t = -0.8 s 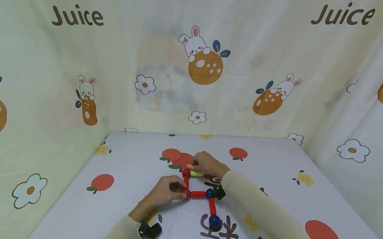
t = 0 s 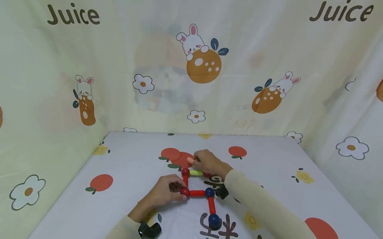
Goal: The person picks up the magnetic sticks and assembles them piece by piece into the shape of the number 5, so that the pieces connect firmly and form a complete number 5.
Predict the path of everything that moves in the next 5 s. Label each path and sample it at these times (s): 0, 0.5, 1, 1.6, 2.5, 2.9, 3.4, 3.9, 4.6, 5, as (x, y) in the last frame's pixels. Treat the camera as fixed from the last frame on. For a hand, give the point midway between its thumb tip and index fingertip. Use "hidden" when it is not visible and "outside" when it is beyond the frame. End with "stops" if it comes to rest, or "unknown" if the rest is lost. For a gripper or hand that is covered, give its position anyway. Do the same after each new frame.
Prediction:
pink magnetic stick: (193, 161) (197, 156) (201, 154) (203, 162) (201, 189) (201, 202) (201, 209) stops
magnetic stick and ball assembly: (197, 193) (199, 189) (198, 186) stops
right hand: (198, 162) (202, 157) (207, 155) (209, 163) (208, 188) (207, 201) (207, 206) stops

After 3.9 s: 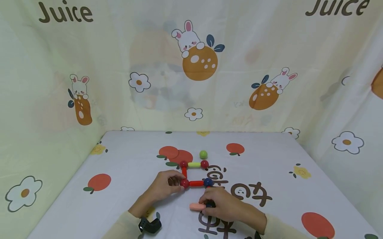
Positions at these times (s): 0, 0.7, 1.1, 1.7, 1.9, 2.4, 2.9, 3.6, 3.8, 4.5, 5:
green magnetic ball: (203, 155) (203, 155) (203, 155) (203, 155) (203, 155) (203, 155) (203, 155) (204, 154) (204, 154) (199, 151) (189, 156)
left hand: (192, 181) (192, 181) (192, 182) (193, 180) (194, 179) (197, 158) (208, 149) (212, 153) (211, 153) (206, 151) (197, 156)

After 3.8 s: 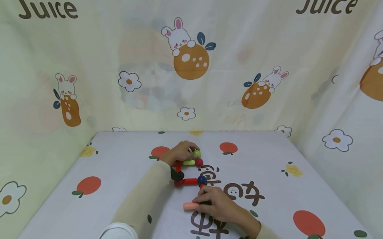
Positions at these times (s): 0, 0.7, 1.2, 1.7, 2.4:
green magnetic ball: (197, 154) (191, 151) (181, 156) (178, 171) (176, 201)
left hand: (204, 153) (199, 150) (190, 156) (186, 169) (184, 198)

